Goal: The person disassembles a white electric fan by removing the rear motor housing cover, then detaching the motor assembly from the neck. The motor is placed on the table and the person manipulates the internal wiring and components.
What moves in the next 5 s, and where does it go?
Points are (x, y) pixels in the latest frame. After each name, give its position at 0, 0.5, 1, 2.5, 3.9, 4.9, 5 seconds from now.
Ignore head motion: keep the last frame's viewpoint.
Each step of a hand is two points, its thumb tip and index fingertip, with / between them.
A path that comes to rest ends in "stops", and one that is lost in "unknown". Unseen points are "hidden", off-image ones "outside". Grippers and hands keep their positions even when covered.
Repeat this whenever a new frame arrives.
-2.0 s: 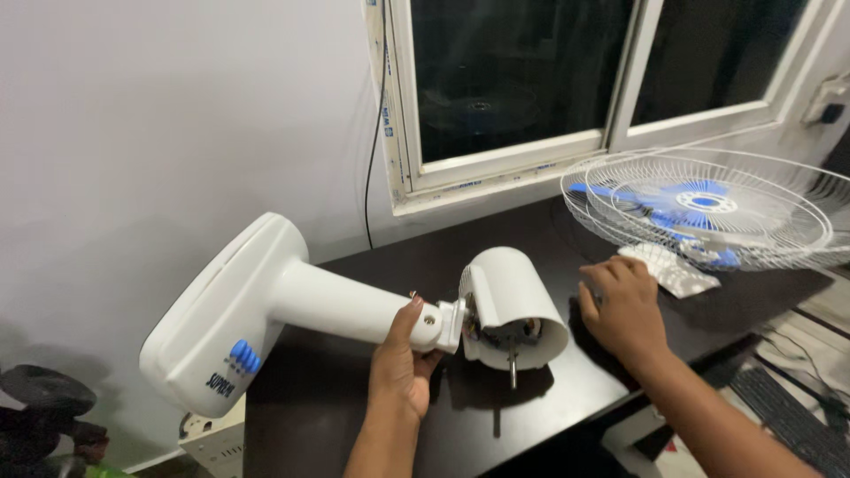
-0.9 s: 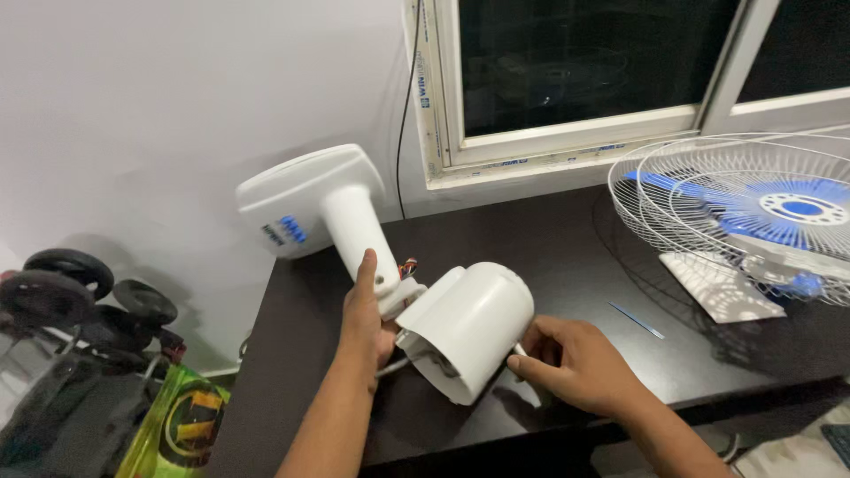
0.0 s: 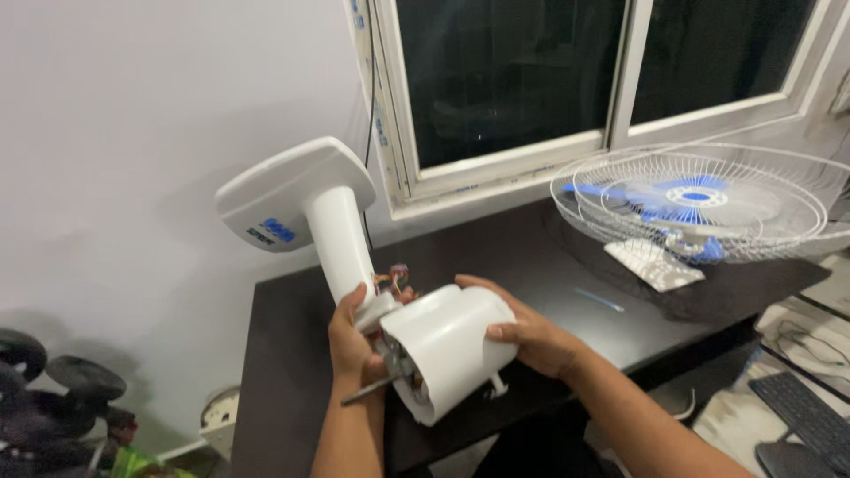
white fan stand with motor: (343, 248) (366, 247) (378, 241) (377, 237) (383, 230) stops
white motor housing cover: (449, 348) (461, 327) (473, 319) (437, 331) (457, 325) (466, 314) (469, 313)
left hand: (360, 287)/(379, 280) (344, 272)/(397, 267) (423, 313)/(391, 262) (375, 292)/(394, 293) (385, 288)/(357, 258) (397, 289)/(369, 252) (401, 288)/(369, 253)
right hand: (493, 330)/(465, 284) (501, 288)/(468, 294) (513, 278)/(477, 288) (458, 398)/(485, 281) (472, 397)/(502, 270) (486, 376)/(514, 273) (491, 369)/(520, 272)

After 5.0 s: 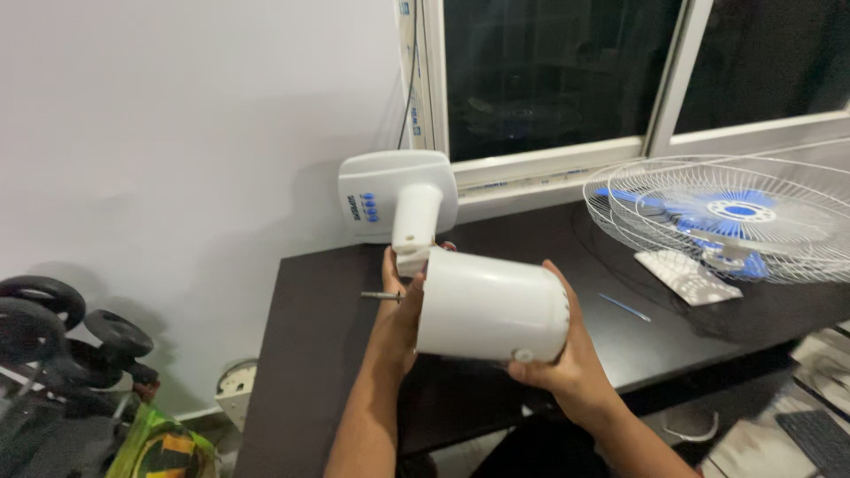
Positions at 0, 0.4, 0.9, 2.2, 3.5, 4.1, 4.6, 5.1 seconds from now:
white fan stand with motor: (416, 219) (420, 222) (428, 222) (444, 233) (293, 297) (283, 300) (288, 302) (275, 304)
white motor housing cover: (491, 308) (498, 308) (487, 314) (506, 354) (476, 341) (480, 331) (485, 334) (465, 348)
left hand: (427, 275)/(394, 239) (430, 288)/(424, 240) (423, 281)/(417, 240) (394, 256)/(473, 257) (352, 277)/(379, 265) (362, 276)/(376, 260) (363, 281)/(375, 258) (323, 277)/(356, 261)
right hand: (511, 367)/(547, 272) (516, 364)/(549, 271) (506, 365)/(545, 277) (512, 411)/(555, 329) (487, 402)/(559, 356) (450, 394)/(539, 344) (468, 396)/(539, 348) (469, 419)/(528, 337)

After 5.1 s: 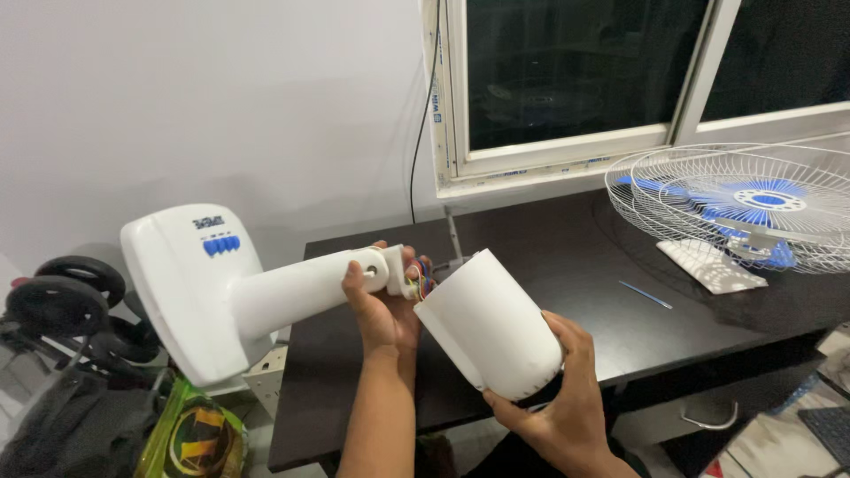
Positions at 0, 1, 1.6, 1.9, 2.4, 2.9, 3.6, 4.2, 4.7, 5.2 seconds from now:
white fan stand with motor: (308, 288) (307, 297) (298, 294) (296, 299) (297, 307) (300, 302) (348, 257) (345, 269) (394, 243) (441, 228)
white motor housing cover: (489, 329) (523, 341) (712, 335) outside outside outside stops
left hand: (353, 263)/(382, 249) (369, 267)/(386, 256) (357, 280)/(376, 266) (354, 281)/(378, 268) (358, 279)/(375, 269) (356, 276)/(373, 268) (388, 294)/(430, 254) (399, 286)/(429, 255) (413, 263)/(444, 263) (426, 265)/(448, 277)
right hand: (492, 398)/(550, 320) (531, 408)/(575, 317) (786, 367)/outside outside outside outside (477, 398)/(509, 318) (492, 353)/(510, 271) (497, 347)/(526, 276) (506, 354)/(524, 282)

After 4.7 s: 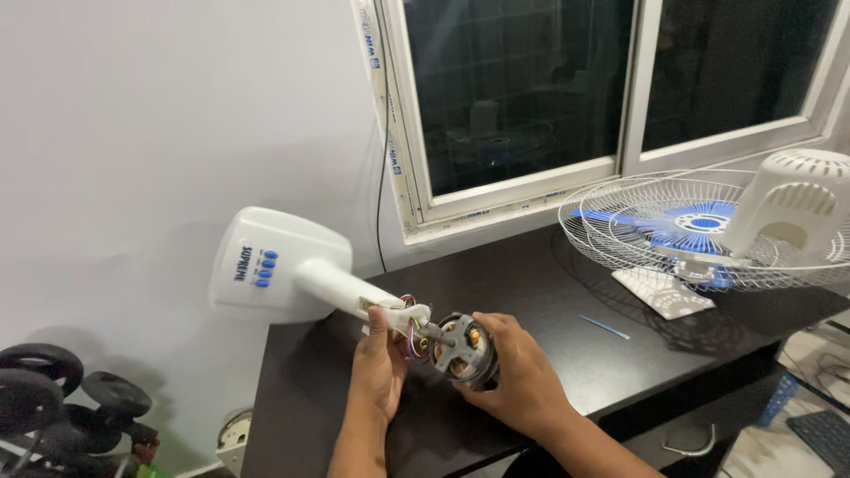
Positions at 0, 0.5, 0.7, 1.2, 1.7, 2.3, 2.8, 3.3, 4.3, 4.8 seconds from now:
white fan stand with motor: (351, 292) (397, 272) (396, 273) (393, 274) (402, 272) (398, 277) (380, 280) (405, 273) (473, 269) (473, 273)
left hand: (370, 310)/(405, 305) (387, 309)/(412, 317) (374, 309)/(406, 292) (418, 343)/(388, 303) (384, 328)/(391, 318) (381, 322)/(389, 307) (429, 326)/(411, 310) (413, 326)/(415, 335) (403, 323)/(419, 327) (409, 328)/(421, 327)
right hand: (459, 385)/(478, 313) (469, 391)/(476, 319) (463, 399)/(477, 314) (477, 395)/(474, 320) (462, 400)/(464, 323) (522, 331)/(496, 310) (484, 364)/(475, 310) (491, 374)/(469, 341) (472, 399)/(464, 378) (470, 389)/(461, 390)

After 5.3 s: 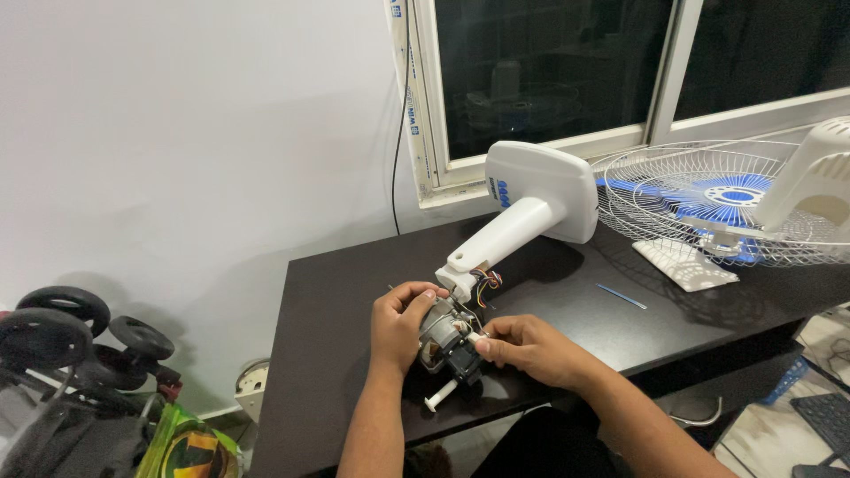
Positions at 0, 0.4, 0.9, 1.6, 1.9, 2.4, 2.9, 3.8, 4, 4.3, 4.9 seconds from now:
white fan stand with motor: (497, 236) (494, 236) (496, 233) (501, 234) (502, 234) (503, 227) stops
left hand: (429, 293)/(440, 293) (428, 293)/(439, 292) (429, 292)/(440, 292) (433, 296)/(433, 289) (403, 290)/(379, 298) (431, 296)/(410, 295) (438, 316)/(417, 284) (436, 303)/(408, 281) (438, 305)/(401, 285) (439, 307)/(413, 286) (444, 307)/(415, 286)
right hand: (477, 344)/(483, 359) (484, 352)/(474, 356) (482, 346)/(486, 360) (478, 338)/(489, 359) (474, 332)/(489, 358) (471, 315)/(477, 340) (478, 318)/(475, 341) (487, 311)/(484, 331) (483, 305)/(487, 332) (476, 313)/(484, 337) (483, 309)/(483, 308)

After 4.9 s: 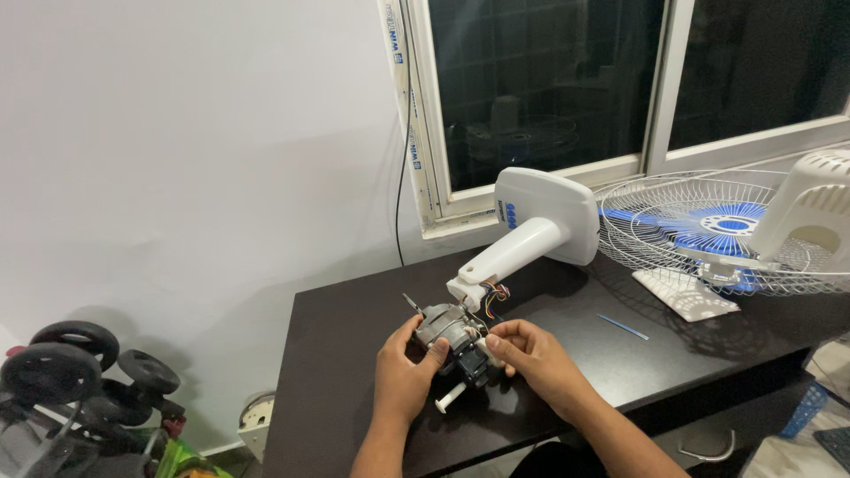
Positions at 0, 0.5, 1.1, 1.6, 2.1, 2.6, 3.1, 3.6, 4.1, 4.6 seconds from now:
right hand: (489, 340)/(489, 338) (492, 348)/(491, 330) (483, 351)/(486, 366) (485, 341)/(494, 371) (485, 345)/(492, 371) (489, 347)/(489, 368) stops

